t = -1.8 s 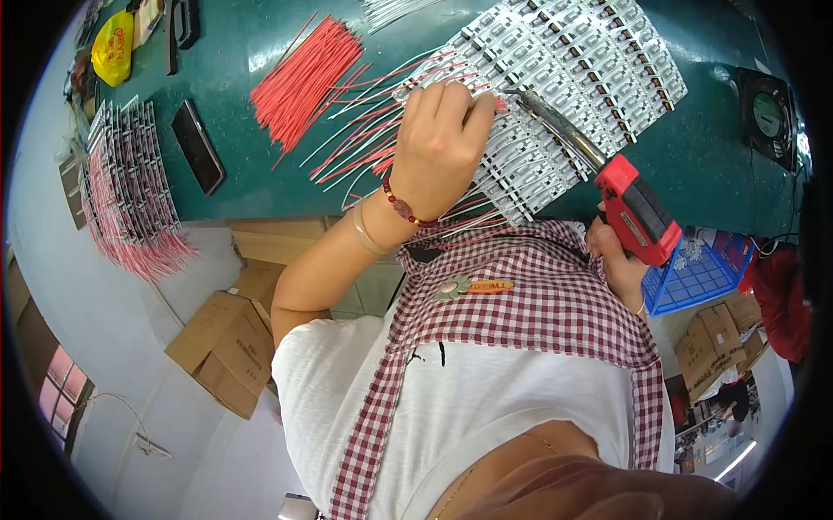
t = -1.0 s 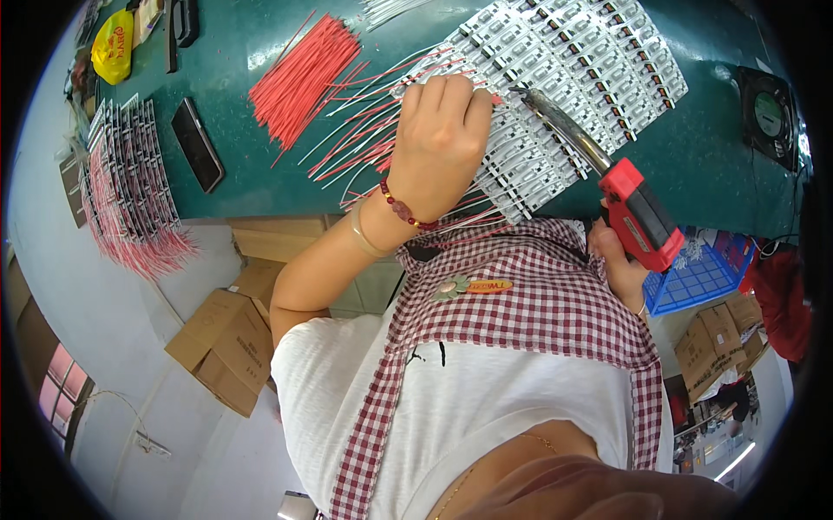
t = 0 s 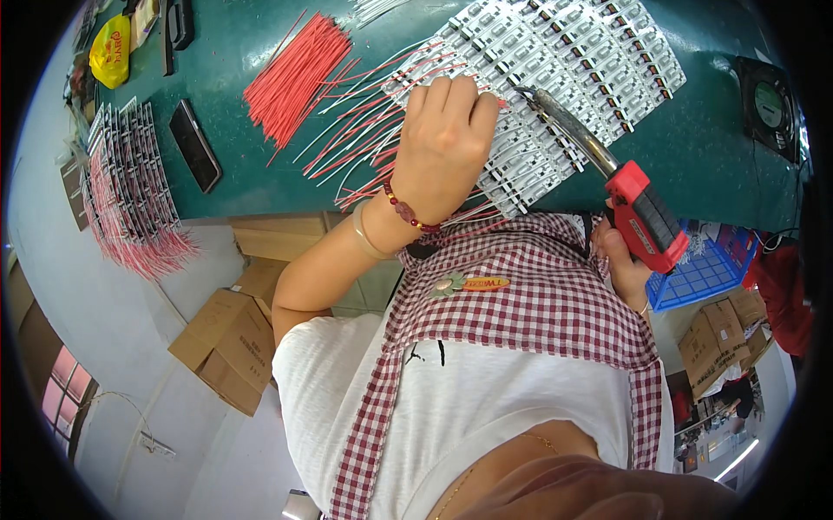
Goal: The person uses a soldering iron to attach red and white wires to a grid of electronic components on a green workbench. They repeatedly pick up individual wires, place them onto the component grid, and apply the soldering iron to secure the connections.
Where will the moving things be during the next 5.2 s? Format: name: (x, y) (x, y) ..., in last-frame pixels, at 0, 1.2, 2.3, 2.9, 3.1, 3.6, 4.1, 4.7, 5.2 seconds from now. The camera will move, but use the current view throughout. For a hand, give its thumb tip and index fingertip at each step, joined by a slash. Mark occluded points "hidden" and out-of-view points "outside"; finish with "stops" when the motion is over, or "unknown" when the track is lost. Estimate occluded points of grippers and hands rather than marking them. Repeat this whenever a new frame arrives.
red and black soldering gun: (633, 196) (621, 204) (635, 211) (619, 210) (627, 213) (625, 220) (620, 217) (626, 228) (620, 228)
small bunch of red wires: (387, 166) (391, 175) (390, 164) (398, 183) (397, 182) (404, 208) (400, 203) (409, 214) (407, 210)
left hand: (479, 115)/(491, 100) (485, 123)/(501, 117) (494, 119)/(499, 115) (500, 128)/(507, 126) (500, 126)/(504, 124) (506, 142)/(513, 138) (505, 135)/(510, 130) (513, 147)/(518, 142) (514, 146)/(516, 143)
right hand: (599, 232)/(600, 231) (593, 240)/(596, 221) (602, 246)/(604, 236) (591, 244)/(593, 231) (598, 246)/(598, 235) (598, 253)/(597, 246) (593, 248)/(594, 239) (597, 256)/(598, 241) (593, 255)/(595, 243)

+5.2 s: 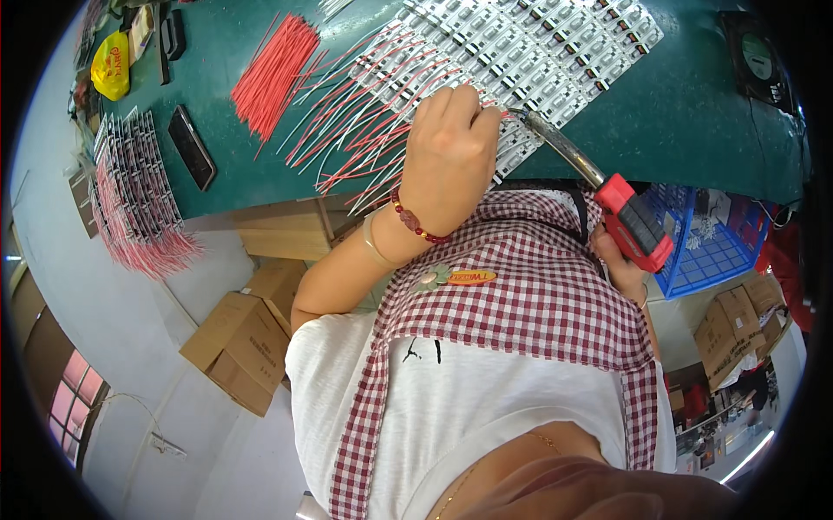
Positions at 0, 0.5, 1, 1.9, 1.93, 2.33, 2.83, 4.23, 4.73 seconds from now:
red and black soldering gun: (620, 207) (619, 208) (624, 207) (622, 205) (619, 206) (628, 206) (632, 206) (628, 220) (630, 225)
small bunch of red wires: (388, 194) (388, 194) (389, 192) (389, 188) (390, 188) (389, 188) (389, 188) (408, 201) (408, 200)
left hand: (494, 122)/(494, 119) (493, 121)/(492, 121) (489, 121)/(494, 116) (491, 118)/(490, 116) (490, 118)/(490, 115) (489, 118)/(489, 116) (490, 121)/(492, 116) (504, 138)/(511, 134) (505, 137)/(508, 133)

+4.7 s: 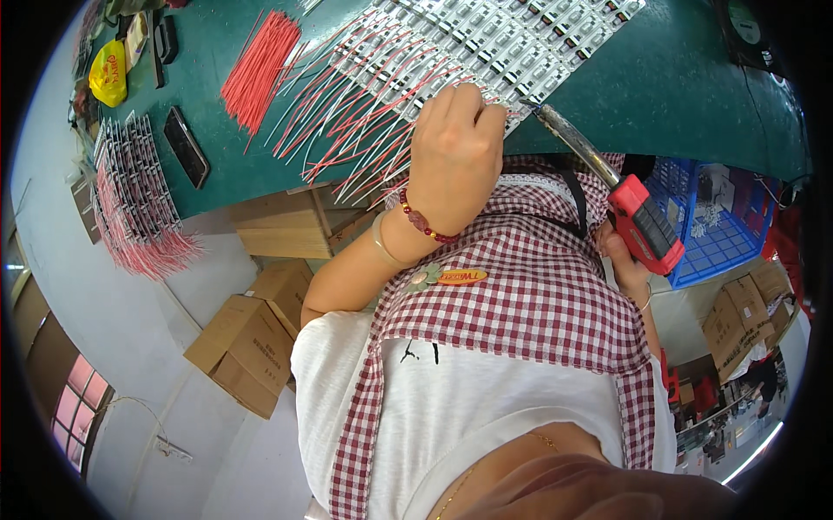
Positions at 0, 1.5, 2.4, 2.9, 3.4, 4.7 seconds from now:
red and black soldering gun: (633, 209) (623, 215) (627, 214) (691, 167) (694, 129) (711, 122)
white component grid panel: (483, 47) (483, 47) (470, 42) (466, 40) (412, 85) (379, 81)
left hand: (497, 119)/(499, 114) (495, 117)/(490, 116) (487, 114)/(481, 112) (480, 148)/(479, 118) (378, 102)/(367, 80) outside
right hand: (600, 237)/(601, 224) (592, 241)/(595, 230) (594, 237)/(598, 218) (675, 196)/(655, 156) (679, 155)/(655, 119) (690, 142)/(667, 104)

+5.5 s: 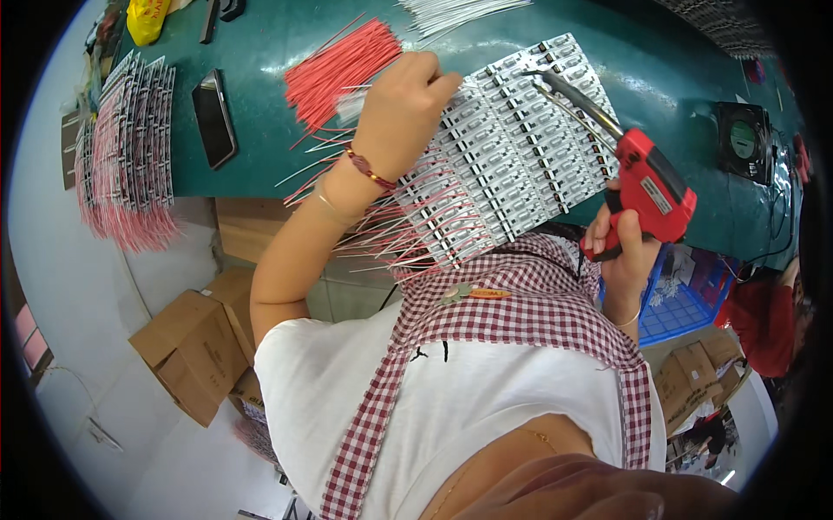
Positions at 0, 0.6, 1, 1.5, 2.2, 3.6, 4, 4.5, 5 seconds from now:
red and black soldering gun: (644, 174) (595, 170) (617, 178) (613, 185) (610, 193) (620, 193) (628, 196) (617, 203) (613, 204)
small bunch of white wires: (355, 103) (379, 114) (382, 113) (393, 117) (396, 121) (399, 133) (397, 132) (404, 133) (404, 132)
left hand: (440, 89)/(456, 77) (454, 103)/(478, 87) (462, 103)/(482, 88) (475, 115)/(497, 98) (482, 120)/(490, 104) (479, 118)/(496, 99) (479, 114)/(495, 96) (485, 127)/(505, 110) (484, 125)/(503, 109)
right hand: (626, 211)/(615, 177) (568, 207)/(580, 198) (593, 212)/(594, 198) (586, 221)/(589, 225) (588, 228)/(590, 221) (591, 228)/(595, 210) (602, 227)/(604, 202) (594, 234)/(596, 212) (589, 235)/(593, 223)

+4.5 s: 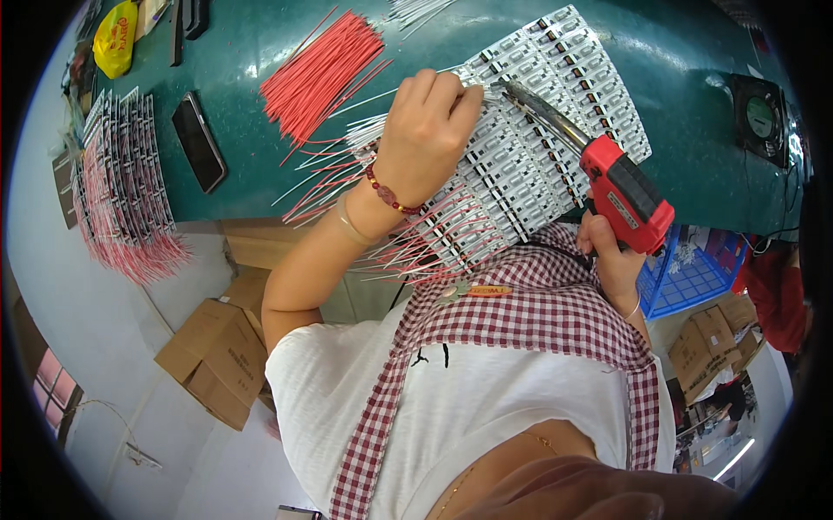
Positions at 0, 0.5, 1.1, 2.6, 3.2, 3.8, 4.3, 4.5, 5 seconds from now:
red and black soldering gun: (613, 179) (610, 180) (607, 176) (610, 190) (619, 202) (607, 204) (620, 211) (612, 212) (619, 218)
small bunch of white wires: (371, 133) (371, 130) (369, 133) (375, 143) (379, 154) (377, 156) (381, 167) stops
left hand: (458, 112)/(478, 92) (457, 110)/(476, 90) (455, 110)/(471, 91) (461, 122)/(478, 103) (464, 134)/(485, 112) (463, 130)/(482, 113) (467, 143)/(489, 121) (468, 143)/(491, 121) (472, 138)/(487, 120)
right hand: (590, 216)/(592, 190) (585, 216)/(589, 202) (577, 219)/(586, 201) (584, 227)/(591, 203) (593, 239)/(598, 204) (583, 240)/(589, 214) (592, 249)/(596, 215) (585, 251)/(588, 229) (591, 255)/(597, 221)

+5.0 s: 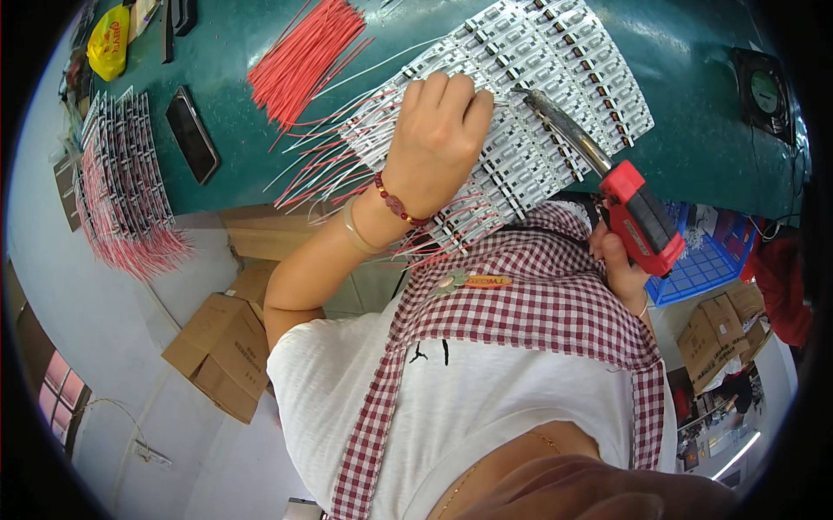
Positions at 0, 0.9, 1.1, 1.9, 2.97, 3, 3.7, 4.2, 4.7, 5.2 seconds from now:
red and black soldering gun: (629, 199) (644, 204) (636, 205) (618, 208) stops
small bunch of white wires: (376, 151) (375, 151) (379, 165) (382, 165) (388, 174) stops
left hand: (471, 116)/(487, 97) (468, 114)/(483, 93) (475, 127)/(494, 105) (474, 127)/(491, 108) (483, 135)/(501, 117) stops
right hand: (600, 238)/(605, 202) (612, 239)/(613, 194) (604, 241)/(607, 202) (587, 241)/(588, 228) (594, 248)/(601, 215) (593, 248)/(600, 215) (593, 248)/(602, 214) (590, 247)/(599, 217) (593, 247)/(594, 228) (589, 247)/(591, 233)

